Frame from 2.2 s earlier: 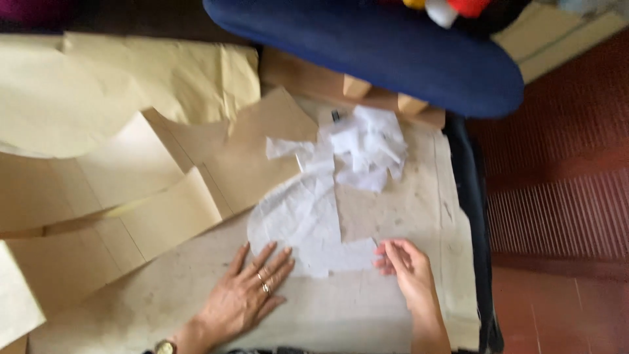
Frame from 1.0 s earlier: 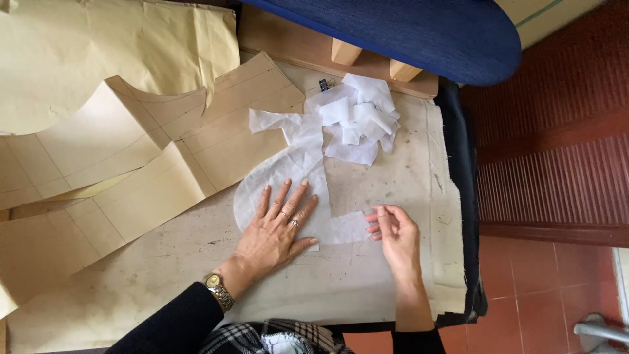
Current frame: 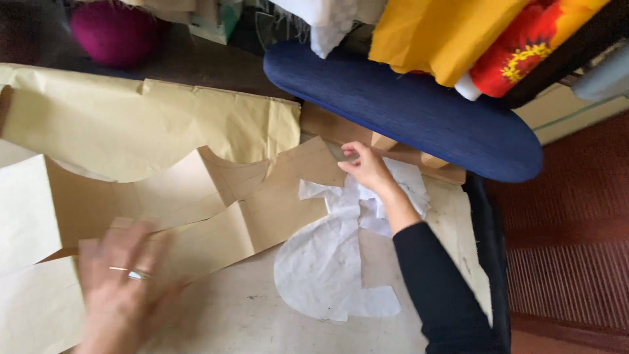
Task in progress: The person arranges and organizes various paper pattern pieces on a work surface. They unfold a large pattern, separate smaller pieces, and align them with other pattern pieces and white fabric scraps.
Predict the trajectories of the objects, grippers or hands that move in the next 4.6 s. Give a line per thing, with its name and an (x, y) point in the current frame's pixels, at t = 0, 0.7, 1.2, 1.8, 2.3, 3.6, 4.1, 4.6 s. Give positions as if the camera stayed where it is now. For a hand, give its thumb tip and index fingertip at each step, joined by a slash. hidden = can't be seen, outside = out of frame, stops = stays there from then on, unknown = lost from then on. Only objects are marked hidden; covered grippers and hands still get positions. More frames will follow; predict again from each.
brown paper bodice pattern with slit: (147, 221) (131, 231) (137, 242) (138, 239) (117, 249) (112, 277) (143, 307) (187, 303)
left hand: (185, 283)/(173, 237) (78, 298)/(65, 234) (107, 252)/(88, 208) (188, 185)/(176, 136) (184, 183)/(176, 152) (169, 181)/(167, 173) (159, 218)/(164, 204) (275, 242)/(278, 239)
right hand: (340, 164)/(342, 150) (304, 130)/(307, 130) (330, 176)/(332, 173) (335, 268)/(345, 249) (291, 265)/(296, 251) (303, 286)/(306, 279) (351, 332)/(356, 324) (382, 343)/outside

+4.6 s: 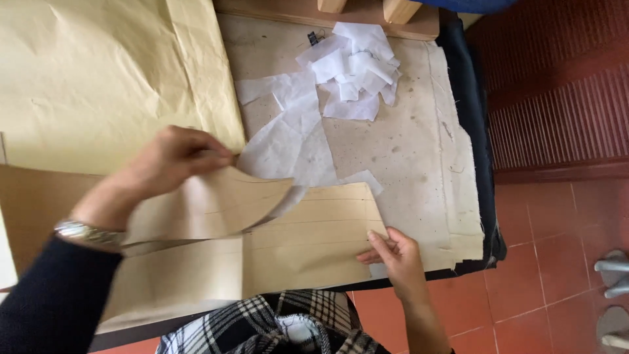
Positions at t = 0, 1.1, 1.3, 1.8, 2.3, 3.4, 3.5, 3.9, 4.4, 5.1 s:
brown paper bodice pattern with slit: (157, 251) (201, 234) (204, 232) (201, 237) (204, 238) (210, 242) (209, 243) (206, 243) (189, 247) (186, 247)
large yellow paper envelope: (103, 79) (103, 79) (103, 79) (103, 79) (103, 79) (103, 79) (103, 79) (103, 79) (103, 79) (75, 78)
left hand: (223, 164)/(227, 160) (269, 170)/(271, 158) (268, 171)/(272, 158) (265, 174)/(269, 162) (266, 174)/(267, 163) (259, 174)/(261, 161) (260, 175)/(262, 162) (262, 175)/(265, 162) (218, 169)/(226, 159) (226, 163)/(247, 131)
right hand: (367, 235)/(375, 251) (386, 227)/(395, 242) (385, 226)/(384, 238) (382, 227)/(381, 237) (379, 225)/(388, 222) (367, 224)/(355, 204) (351, 224)/(338, 205) (321, 233)/(308, 206) stops

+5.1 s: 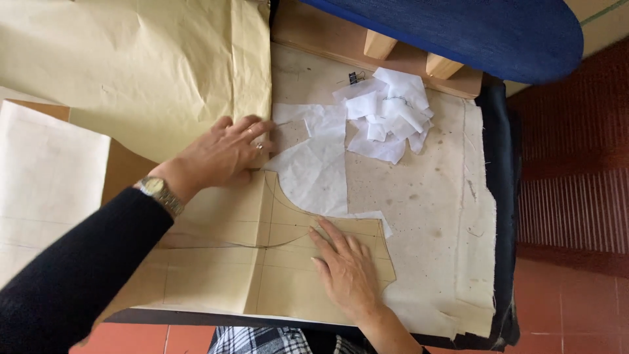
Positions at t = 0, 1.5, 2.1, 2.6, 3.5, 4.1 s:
brown paper bodice pattern with slit: (187, 241) (215, 237) (235, 236) (237, 235) (217, 237) (192, 238)
large yellow paper envelope: (138, 74) (202, 107) stops
left hand: (245, 172)/(272, 147) (301, 258)/(305, 222) (306, 264)/(309, 224) stops
right hand: (314, 260)/(311, 230) (316, 259)/(313, 230) (385, 241)/(386, 233) (379, 228)/(386, 230) (388, 262)/(392, 262) (383, 262)/(391, 238)

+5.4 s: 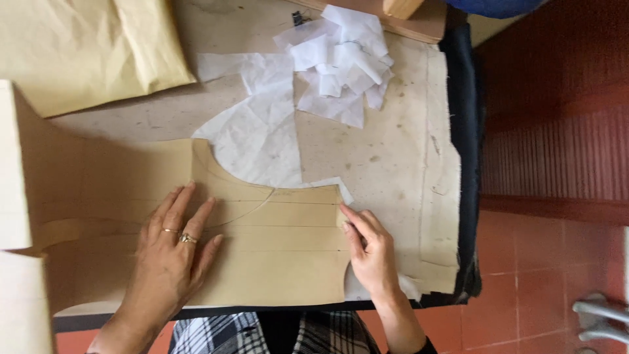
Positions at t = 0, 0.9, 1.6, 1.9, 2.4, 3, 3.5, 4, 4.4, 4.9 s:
brown paper bodice pattern with slit: (143, 221) (108, 229) (105, 224) (100, 235) (109, 242) (64, 234) (114, 256) (124, 250) (125, 247) (138, 241)
left hand: (219, 237)/(211, 200) (179, 231)/(208, 185) (182, 212)/(186, 191) (182, 212)/(187, 193) (194, 230)/(198, 202) (136, 203)/(120, 175) (190, 238)/(199, 213) (200, 243)/(203, 206) (225, 242)/(203, 204) (228, 228)/(246, 201)
right hand: (346, 225)/(342, 204) (346, 225)/(342, 206) (342, 261)/(331, 250) (334, 246)/(328, 227) (339, 240)/(330, 223) (338, 238)/(330, 222) (339, 238)/(330, 224) (345, 236)/(335, 223) (353, 232)/(344, 220) (347, 228)/(342, 212)

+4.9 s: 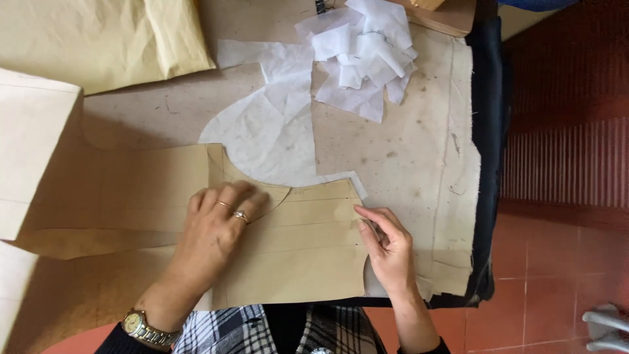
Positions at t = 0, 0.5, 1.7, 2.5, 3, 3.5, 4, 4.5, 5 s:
brown paper bodice pattern with slit: (152, 226) (157, 224) (157, 226) (153, 226) (146, 227) (144, 229) (153, 228) (164, 226) (168, 226)
left hand: (241, 218)/(260, 192) (255, 218)/(274, 200) (272, 220)/(283, 196) (258, 221)/(283, 196) (259, 222)/(281, 196) (259, 224)/(282, 197) (257, 221)/(283, 199) stops

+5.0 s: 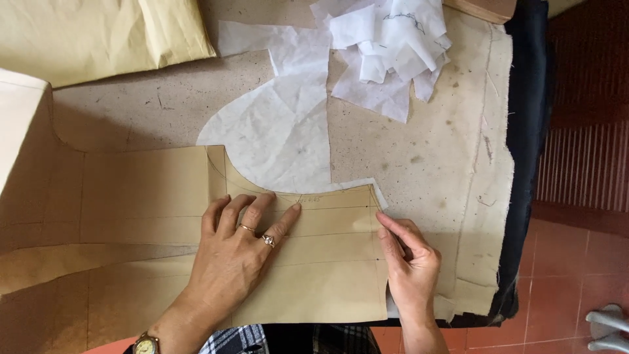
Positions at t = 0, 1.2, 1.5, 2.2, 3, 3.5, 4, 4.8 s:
brown paper bodice pattern with slit: (162, 241) (166, 237) (164, 238) (176, 233) stops
left hand: (262, 233)/(296, 206) (270, 231)/(299, 203) (268, 229)/(299, 202) (282, 224)/(299, 203) (286, 229)/(298, 202) (280, 228)/(292, 200) stops
right hand: (381, 233)/(379, 216) (381, 231)/(379, 216) (379, 232)/(378, 216) (365, 230)/(368, 209) (320, 227)/(316, 204) (310, 221)/(306, 202) (305, 222)/(302, 201) (300, 222)/(297, 199)

